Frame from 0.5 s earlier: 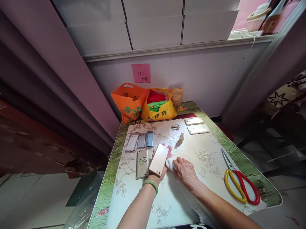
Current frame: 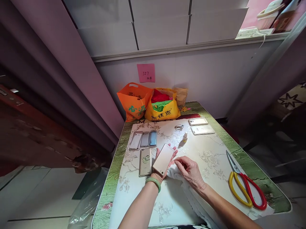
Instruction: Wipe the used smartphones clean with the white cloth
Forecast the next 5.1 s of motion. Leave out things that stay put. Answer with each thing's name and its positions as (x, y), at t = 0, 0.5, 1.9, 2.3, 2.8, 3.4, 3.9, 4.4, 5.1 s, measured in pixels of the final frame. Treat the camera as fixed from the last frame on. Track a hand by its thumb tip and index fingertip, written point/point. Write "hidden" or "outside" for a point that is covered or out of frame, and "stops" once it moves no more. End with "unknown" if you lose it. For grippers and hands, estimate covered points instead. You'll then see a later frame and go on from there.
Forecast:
rose-gold smartphone: (163, 160) (168, 161) (208, 138) stops
gold smartphone with ring holder: (145, 162) (145, 162) (145, 162) (145, 162) (145, 162) (146, 162) (145, 165) (146, 161) (162, 153)
white cloth: (189, 193) (193, 191) (193, 191) (194, 198) (185, 201) (188, 206) (195, 197) stops
small spray bottle: (185, 139) (185, 139) (185, 139) (185, 139) (185, 139) (185, 139) (185, 139) (186, 139) (178, 149)
left hand: (159, 148)/(170, 144) (165, 149)/(179, 151) (166, 148)/(174, 148) (166, 148)/(173, 147) (161, 160)/(160, 156) (151, 165)/(143, 156) (148, 170)/(138, 160) (144, 159)/(144, 159) (153, 149)/(166, 148)
right hand: (176, 161)/(174, 163) (173, 158)/(174, 161) (209, 142)/(208, 143) (174, 171)/(174, 172) (174, 179)/(172, 177) (174, 180)/(172, 176) (190, 145)/(192, 142) (183, 139)/(183, 138) (177, 151)/(176, 143)

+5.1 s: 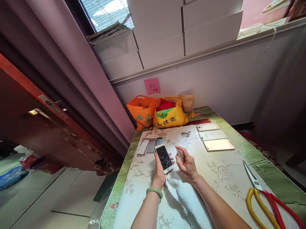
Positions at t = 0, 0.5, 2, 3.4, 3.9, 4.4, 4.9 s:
small spray bottle: (180, 155) (174, 158) (174, 156) (189, 148) stops
right hand: (178, 157)/(177, 148) (174, 160)/(173, 153) (176, 159)/(174, 150) (190, 148)/(193, 144) (172, 195)/(174, 179) (180, 151)/(179, 154) (171, 160)/(173, 160)

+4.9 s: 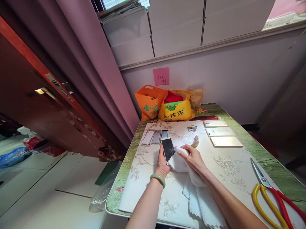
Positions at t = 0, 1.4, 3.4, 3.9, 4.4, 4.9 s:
gold smartphone with ring holder: (168, 151) (174, 152) (174, 152) (177, 156) (173, 154) (174, 154)
left hand: (163, 145)/(173, 144) (168, 145)/(177, 148) (172, 148)/(177, 148) (173, 148)/(179, 148) (170, 147)/(177, 146) (171, 147)/(178, 146)
right hand: (179, 151)/(180, 152) (179, 157)/(174, 154) (177, 162)/(174, 157) (181, 154)/(180, 149) (178, 165)/(174, 160) (177, 168)/(175, 164)

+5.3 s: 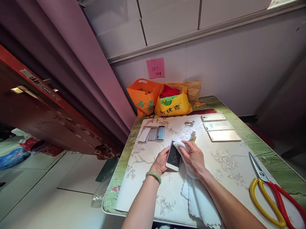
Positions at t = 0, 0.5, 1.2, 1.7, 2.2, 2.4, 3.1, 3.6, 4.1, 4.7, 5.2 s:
gold smartphone with ring holder: (175, 155) (173, 153) (173, 152) (174, 152) (175, 153) (175, 154) (173, 153) (174, 160) (171, 145) (171, 146) (169, 149)
white cloth: (197, 188) (199, 194) (199, 193) (199, 192) (198, 187) (198, 189) (196, 199) (196, 194) (192, 186) (188, 189) (189, 195)
left hand: (171, 146)/(178, 148) (169, 145)/(178, 145) (169, 144)/(178, 145) (169, 144)/(178, 147) (171, 147)/(178, 149) (172, 148)/(178, 146) (173, 151)/(176, 147) (175, 155)/(177, 146) (168, 140)/(173, 139) (166, 141)/(176, 142) (163, 141)/(176, 143)
right hand: (181, 147)/(181, 143) (173, 167)/(170, 163) (175, 167)/(171, 163) (174, 159)/(172, 155) (183, 144)/(183, 141) (183, 144)/(184, 140) (176, 171)/(172, 163) (184, 145)/(184, 140) (184, 151)/(184, 147) (169, 160)/(169, 149) (170, 162)/(173, 162)

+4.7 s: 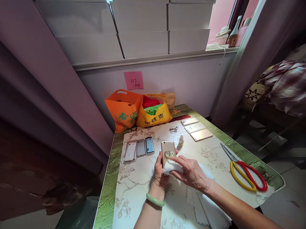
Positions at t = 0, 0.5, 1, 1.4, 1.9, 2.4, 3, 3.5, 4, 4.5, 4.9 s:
gold smartphone with ring holder: (169, 156) (168, 159) (170, 160) (171, 161) (171, 160) (173, 161) (165, 158) (175, 167) (169, 159) (173, 159) (173, 160)
white cloth: (199, 193) (202, 200) (198, 197) (197, 196) (197, 194) (198, 194) (201, 200) (200, 193) (197, 195) (196, 193) (196, 193)
left hand: (163, 151)/(172, 150) (161, 152)/(173, 151) (164, 153)/(173, 153) (166, 153)/(175, 154) (166, 152)/(176, 150) (167, 152)/(178, 150) (157, 152)/(167, 149) (169, 154)/(175, 153) (164, 152)/(174, 151) (169, 154)/(178, 154) (168, 153)/(177, 156)
right hand: (172, 171)/(169, 158) (174, 172)/(176, 172) (173, 161)/(172, 160) (174, 161)/(174, 161) (177, 153)/(176, 154) (176, 150)/(180, 154) (180, 185)/(172, 176) (176, 152)/(173, 142) (174, 163)/(175, 162) (175, 158)/(178, 157) (177, 158)/(176, 158)

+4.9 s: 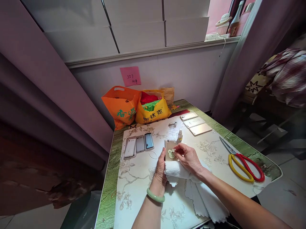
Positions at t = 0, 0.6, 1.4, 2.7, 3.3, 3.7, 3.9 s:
gold smartphone with ring holder: (171, 154) (172, 155) (165, 153) hidden (169, 156) (173, 160) (170, 156)
white cloth: (194, 185) (194, 184) (196, 188) (198, 187) (201, 184) (198, 168) (202, 175)
left hand: (166, 148)/(175, 150) (167, 148)/(176, 154) (157, 148)/(167, 146) unknown
right hand: (175, 152)/(174, 152) (174, 152)/(177, 156) (175, 183)/(170, 169) (177, 159)/(172, 156) (185, 150)/(180, 144) (180, 147)/(171, 144) (183, 148)/(177, 143)

